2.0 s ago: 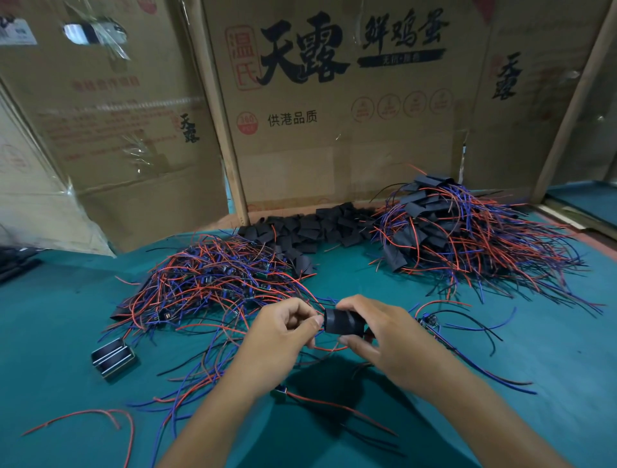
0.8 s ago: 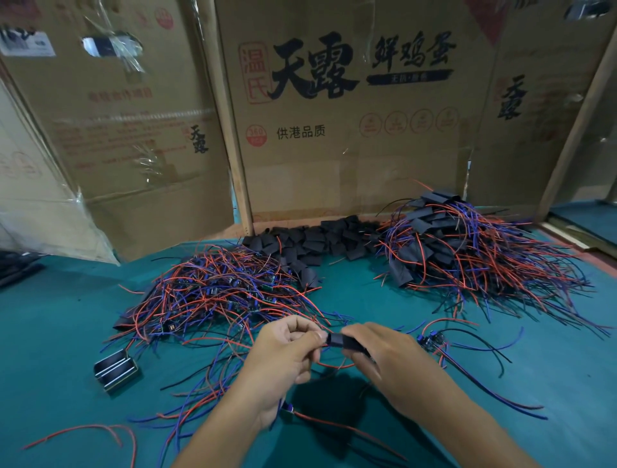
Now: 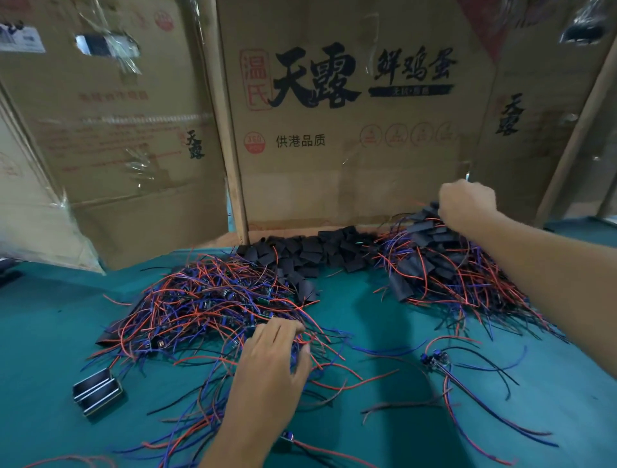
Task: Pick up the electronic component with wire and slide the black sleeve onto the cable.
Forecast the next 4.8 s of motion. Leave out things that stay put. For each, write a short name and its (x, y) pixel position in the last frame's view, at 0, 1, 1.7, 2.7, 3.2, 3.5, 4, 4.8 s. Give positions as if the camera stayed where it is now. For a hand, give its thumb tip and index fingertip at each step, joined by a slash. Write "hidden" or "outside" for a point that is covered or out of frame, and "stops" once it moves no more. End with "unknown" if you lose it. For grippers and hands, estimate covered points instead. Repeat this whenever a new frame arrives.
black sleeve: hidden hidden (378, 359) (382, 366) (393, 340) (385, 352) (344, 383) (360, 387)
small circuit board with wires: hidden hidden (238, 338) (254, 321) (251, 338) (265, 323) (260, 315) (255, 322)
left hand: (310, 346)/(309, 332) (293, 344)/(287, 356) (244, 334)/(247, 341) (251, 315)/(263, 321) (278, 326)/(270, 348) (270, 315)/(250, 342) (260, 302)/(262, 325) (265, 311)/(255, 328)
right hand: (455, 206)/(455, 208) (295, 273)/(303, 273) (371, 337)/(349, 322) (373, 345)/(360, 319) (375, 353)/(372, 342) (364, 364)/(366, 348) (345, 396)/(324, 374) (370, 391)/(328, 366)

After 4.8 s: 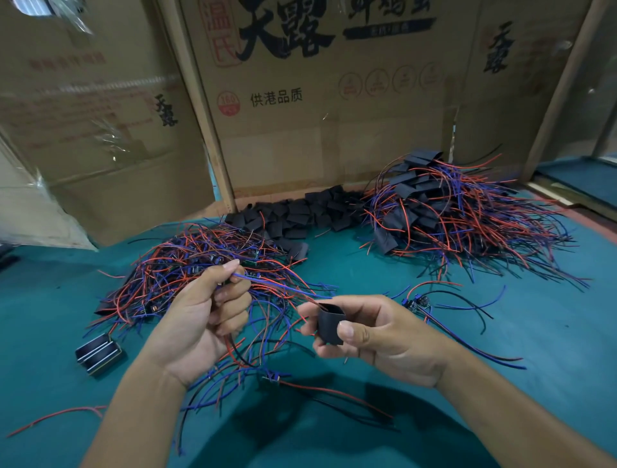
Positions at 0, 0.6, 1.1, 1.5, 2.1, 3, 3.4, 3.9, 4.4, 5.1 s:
black sleeve: (330, 324) (336, 326) (341, 323) (332, 329) (349, 306) (340, 315) (341, 312) (425, 133) hidden hidden
small circuit board with wires: (229, 275) (247, 289) (236, 287) (280, 312) (303, 312) (320, 318) (325, 313) (419, 134) hidden hidden
left hand: (238, 264)/(230, 281) (256, 280)/(229, 299) (242, 279)/(217, 295) (309, 313)/(295, 329) (309, 322)/(310, 299) (315, 323)/(327, 320) (319, 322)/(328, 317) (265, 298)/(268, 294) (257, 296)/(251, 302) (282, 292)/(269, 279)
right hand: (336, 326)/(301, 310) (341, 324)/(305, 317) (346, 319)/(307, 313) (321, 346)/(319, 330) (332, 319)/(331, 299) (326, 330)/(332, 312) (337, 321)/(335, 313) (428, 136)/(436, 134) (313, 212)/(316, 214) (297, 216)/(299, 224)

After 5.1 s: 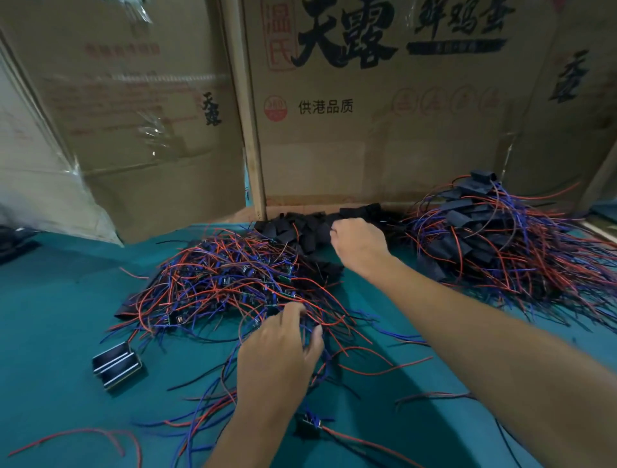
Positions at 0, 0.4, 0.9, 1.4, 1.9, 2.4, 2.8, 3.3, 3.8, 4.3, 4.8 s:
black sleeve: hidden (367, 333) (399, 323) (415, 312) (451, 298) (447, 303) (439, 301) (433, 302) (388, 333) (350, 375) (346, 381)
small circuit board with wires: hidden hidden hidden hidden hidden (291, 257) (302, 243) (304, 274) (251, 279) (242, 281) (274, 284)
left hand: (327, 320)/(311, 302) (378, 356)/(354, 302) (286, 273)/(290, 271) (294, 280)/(288, 273) (289, 279)/(278, 277) (284, 266)/(279, 261) (303, 246)/(303, 235) (293, 276)/(303, 262) (265, 280)/(258, 265) (249, 271)/(250, 269) (253, 274)/(277, 273)
right hand: (338, 234)/(338, 242) (369, 327)/(362, 340) (391, 312)/(384, 311) (411, 301)/(401, 305) (453, 282)/(443, 293) (443, 287)/(435, 293) (442, 288)/(433, 282) (429, 292)/(423, 290) (384, 354)/(373, 327) (347, 399)/(337, 369) (348, 406)/(334, 373)

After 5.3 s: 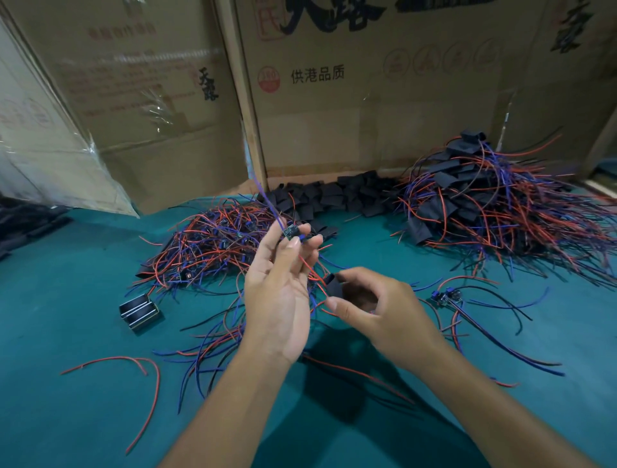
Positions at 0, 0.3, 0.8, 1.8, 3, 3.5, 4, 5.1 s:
black sleeve: (334, 288) (355, 264) (361, 268) (357, 278) hidden hidden hidden hidden
small circuit board with wires: (292, 233) (318, 244) (342, 259) (340, 272) hidden hidden hidden hidden
black sleeve: hidden hidden hidden hidden hidden (342, 218) (359, 291) (373, 272)
left hand: (297, 241)/(289, 219) (332, 253)/(322, 238) (343, 261)/(337, 255) (338, 263)/(347, 273) (310, 267)/(315, 269) (308, 272)/(296, 249) (350, 284)/(339, 248) (246, 207)/(242, 211)
right hand: (325, 303)/(330, 289) (346, 279)/(348, 256) (352, 280)/(351, 249) (352, 286)/(346, 267) (358, 202)/(350, 199) (330, 216)/(341, 227) (363, 292)/(348, 291) (376, 273)/(365, 267)

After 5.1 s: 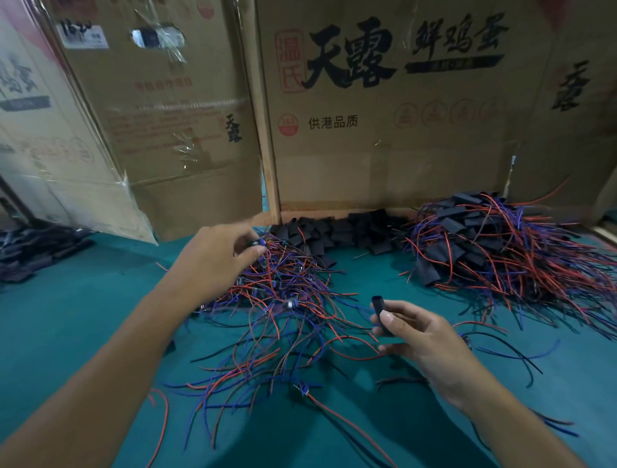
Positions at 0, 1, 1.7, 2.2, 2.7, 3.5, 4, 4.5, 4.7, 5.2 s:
black sleeve: (382, 315) (367, 325) (356, 337) (373, 319) (384, 315) (383, 318) (382, 320) (372, 328) (374, 337) (418, 259)
small circuit board with wires: (256, 243) (282, 266) (264, 269) (337, 284) (362, 303) (363, 312) (361, 315) (357, 326) (359, 331) (401, 256)
left hand: (263, 246)/(258, 249) (283, 246)/(285, 258) (265, 249)/(266, 265) (328, 271)/(347, 269) (355, 290)/(364, 289) (360, 302)/(359, 300) (366, 315)/(353, 315) (363, 334)/(353, 327) (367, 336)/(353, 331) (362, 309)/(346, 317)
right hand: (385, 317)/(374, 308) (364, 342)/(361, 323) (351, 356)/(350, 328) (359, 334)/(365, 308) (372, 328)/(371, 298) (375, 332)/(370, 302) (376, 330)/(367, 305) (372, 334)/(358, 309) (370, 347)/(358, 316) (405, 263)/(407, 257)

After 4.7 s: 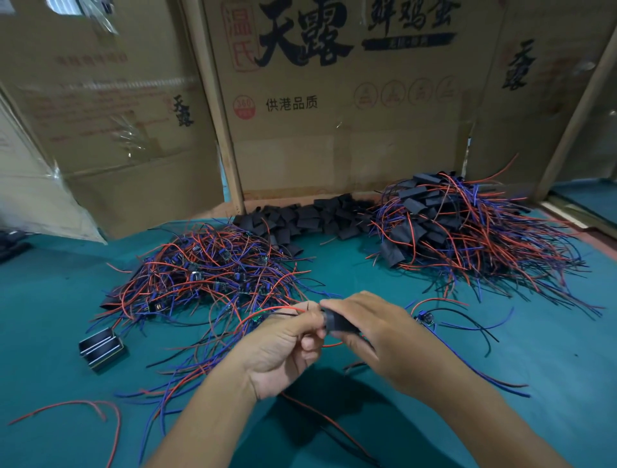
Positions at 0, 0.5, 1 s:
black sleeve: (338, 322) (379, 240) (425, 159)
small circuit board with wires: (323, 317) (362, 238) (418, 159)
left hand: (331, 322)/(316, 318) (324, 294)/(308, 304) (308, 287)/(306, 300)
right hand: (334, 333)/(322, 302) (366, 244)/(368, 239) (427, 160)/(423, 157)

